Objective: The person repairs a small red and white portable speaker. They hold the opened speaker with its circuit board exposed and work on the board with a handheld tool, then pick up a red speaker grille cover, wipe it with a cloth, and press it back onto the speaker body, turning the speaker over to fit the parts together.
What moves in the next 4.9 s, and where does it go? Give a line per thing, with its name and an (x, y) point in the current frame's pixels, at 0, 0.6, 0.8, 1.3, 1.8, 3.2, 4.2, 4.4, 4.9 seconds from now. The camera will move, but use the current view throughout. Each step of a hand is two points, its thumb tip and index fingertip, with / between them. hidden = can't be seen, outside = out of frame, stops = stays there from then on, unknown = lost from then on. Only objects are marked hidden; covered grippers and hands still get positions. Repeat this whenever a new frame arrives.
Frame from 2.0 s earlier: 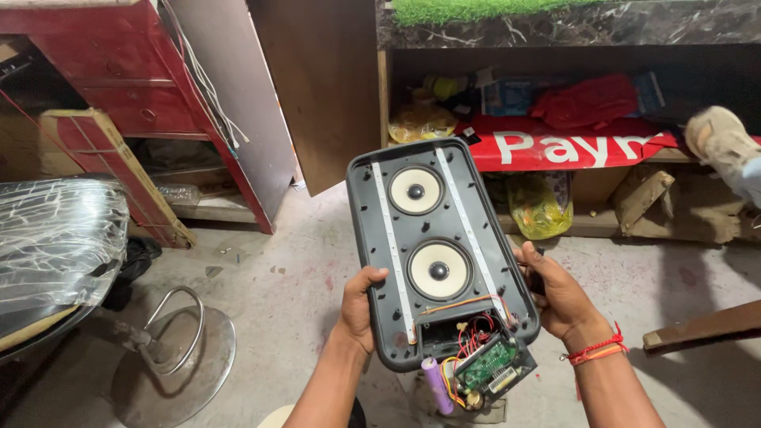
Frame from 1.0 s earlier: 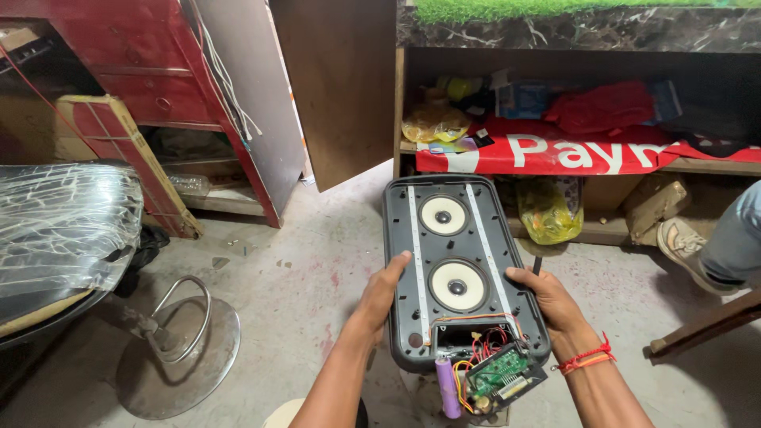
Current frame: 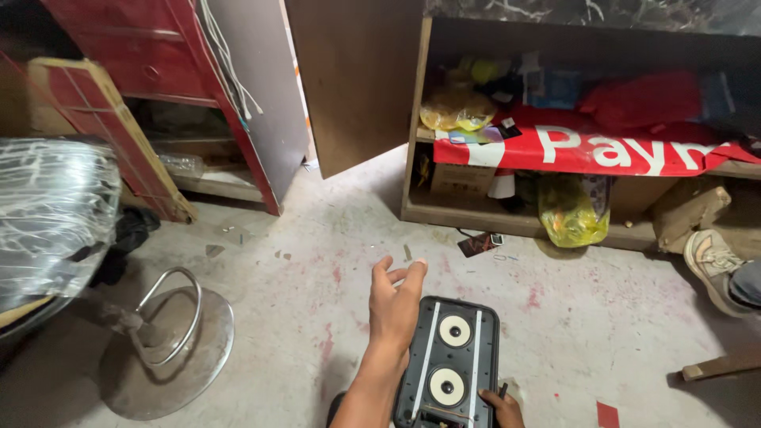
opened black twin-driver speaker with circuit board: (451, 366) (452, 372) (453, 372) (444, 380) (444, 380) hidden hidden hidden hidden
thin black screwdriver: (502, 391) (501, 384) (501, 382) (500, 376) (512, 371) outside hidden hidden hidden
left hand: (419, 264)/(389, 258) (425, 261)/(401, 258) (426, 260)/(402, 258) (411, 254)/(386, 247) (400, 288)/(366, 258) unknown
right hand: (469, 370)/(465, 369) (459, 365)/(456, 368) (459, 362)/(456, 369) (493, 343)/(494, 349) (525, 337)/(479, 348) outside unknown

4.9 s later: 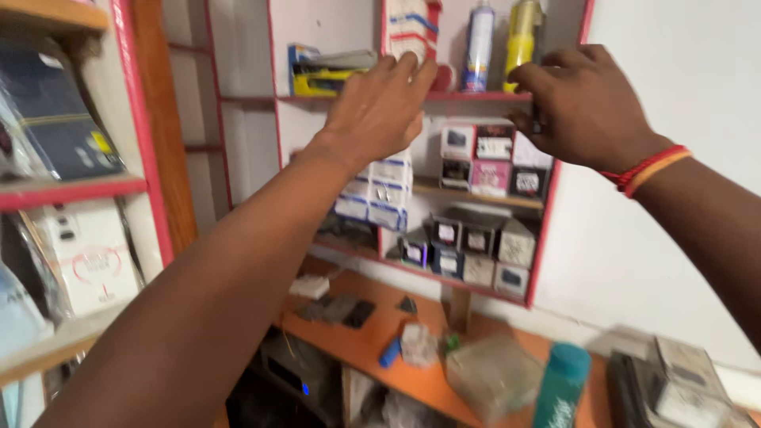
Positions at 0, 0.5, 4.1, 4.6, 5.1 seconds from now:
small red and white portable speaker: (441, 78) (441, 78) (559, 340) outside hidden
thin black screwdriver: (536, 83) (518, 44) hidden outside hidden
left hand: (420, 113)/(428, 64) (414, 72)/(403, 47) (534, 367)/(538, 313) outside unknown
right hand: (509, 111)/(511, 76) (490, 70)/(499, 51) (572, 332)/(595, 317) outside unknown

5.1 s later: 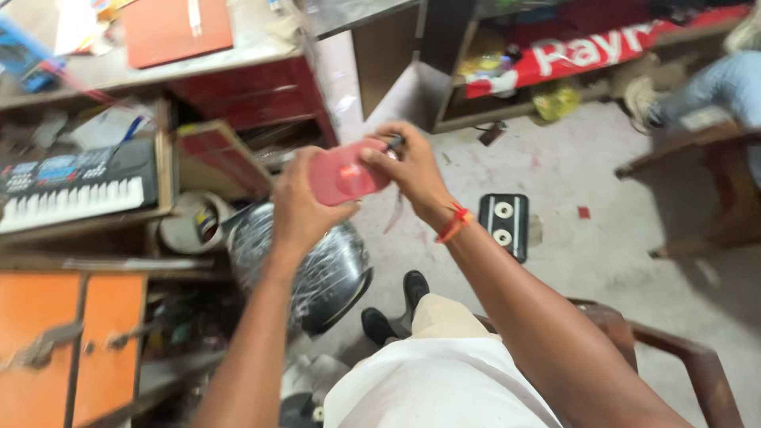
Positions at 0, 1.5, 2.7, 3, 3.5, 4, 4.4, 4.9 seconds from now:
opened black twin-driver speaker with circuit board: (504, 227) (504, 227) (517, 225) (512, 224) (504, 223) (511, 221) (519, 219) (532, 215)
small red and white portable speaker: (350, 172) (551, 113) (563, 180) (553, 177) (555, 176) stops
thin black screwdriver: (396, 143) (634, 143) hidden hidden hidden hidden hidden hidden
left hand: (358, 204)/(323, 154) (560, 131)/(535, 99) (559, 193)/(554, 168) (548, 192)/(543, 166) (550, 191)/(544, 167) (550, 192)/(544, 167) (550, 191)/(546, 168) (553, 192)/(552, 168)
right hand: (369, 155)/(379, 134) (644, 123)/(623, 132) (517, 233)/(515, 229) (512, 234)/(511, 229) (492, 211)/(490, 210) (491, 217)/(492, 211) (491, 218)/(492, 220) (509, 246)/(508, 243)

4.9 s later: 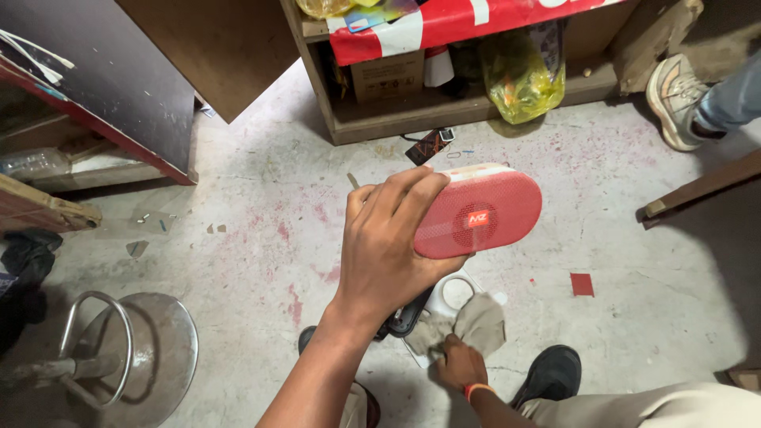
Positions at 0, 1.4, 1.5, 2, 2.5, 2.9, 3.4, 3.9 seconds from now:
small red and white portable speaker: (477, 213) (480, 214) (480, 214) (477, 210) (433, 173) (432, 170) (438, 149) (553, 122)
beige cleaning cloth: (468, 328) (417, 382) (417, 382) (404, 381) (478, 233) (568, 117) (488, 161) (613, 128)
left hand: (465, 250)/(444, 180) (467, 254)/(446, 182) (468, 254)/(446, 182) (467, 243)/(450, 177) (431, 209)/(408, 149) (438, 208)/(384, 151) (451, 186)/(408, 129) (558, 192)/(477, 95)
right hand: (430, 351)/(432, 341) (443, 319)/(447, 308) (440, 326)/(454, 328) (430, 396)/(454, 374) (500, 222)/(504, 235) (618, 123)/(572, 93) (498, 145)/(471, 139) (596, 129)/(573, 138)

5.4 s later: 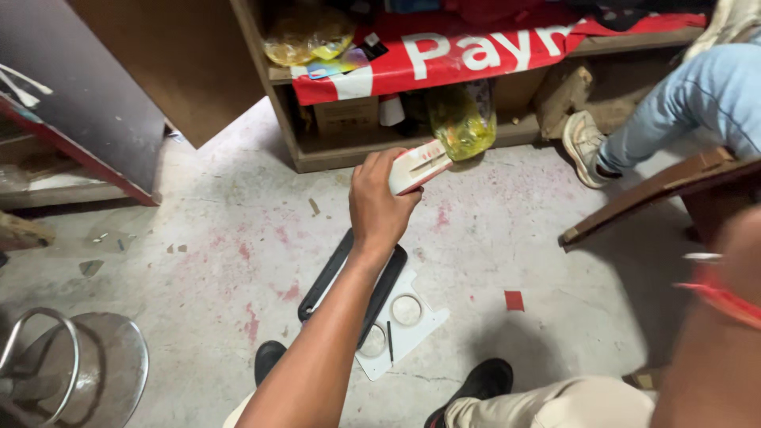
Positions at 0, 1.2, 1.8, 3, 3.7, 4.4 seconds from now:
small red and white portable speaker: (419, 166) (405, 173) (396, 172) (384, 168) (385, 172) (398, 186)
beige cleaning cloth: hidden (453, 189) (573, 154) (684, 90) (606, 80) (497, 205)
left hand: (417, 192)/(403, 154) (402, 195)/(390, 157) (395, 198)/(375, 159) (389, 188)/(367, 147) (382, 194)/(367, 147) (391, 208)/(387, 153)
right hand: (609, 177)/(645, 134) (463, 187)/(483, 139) (582, 153)/(572, 142) (529, 167)/(520, 141) (568, 149)/(569, 120) (528, 194)/(511, 180)

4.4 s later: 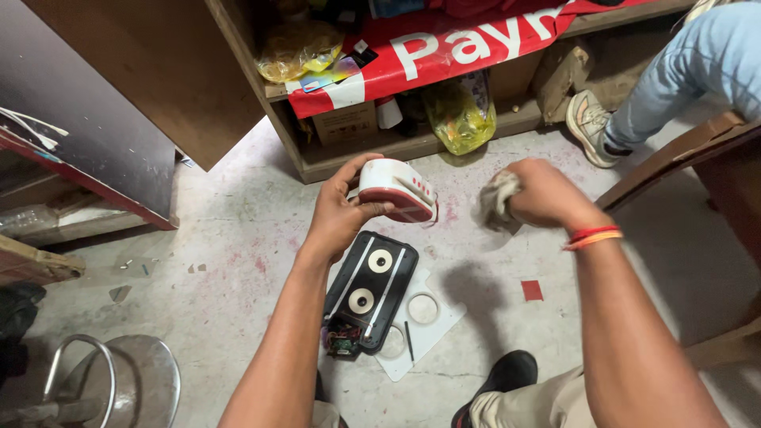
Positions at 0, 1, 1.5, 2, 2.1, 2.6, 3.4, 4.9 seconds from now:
small red and white portable speaker: (396, 191) (389, 188) (387, 187) (385, 184) (383, 182) (375, 173) (378, 173) (384, 187)
beige cleaning cloth: (499, 200) (662, 135) (650, 149) (507, 189) (537, 155) (725, 144) (692, 131) (506, 152)
left hand: (391, 213)/(382, 160) (383, 208)/(372, 158) (379, 208)/(368, 157) (375, 207)/(363, 157) (371, 205)/(358, 156) (355, 179)/(348, 155) (359, 173)/(374, 176) (388, 201)/(367, 182)
right hand: (529, 186)/(510, 173) (604, 118)/(581, 116) (549, 156)/(543, 147) (550, 174)/(549, 166) (520, 177)/(523, 172) (567, 138)/(558, 114) (497, 169)/(496, 149) (496, 159)/(490, 142)

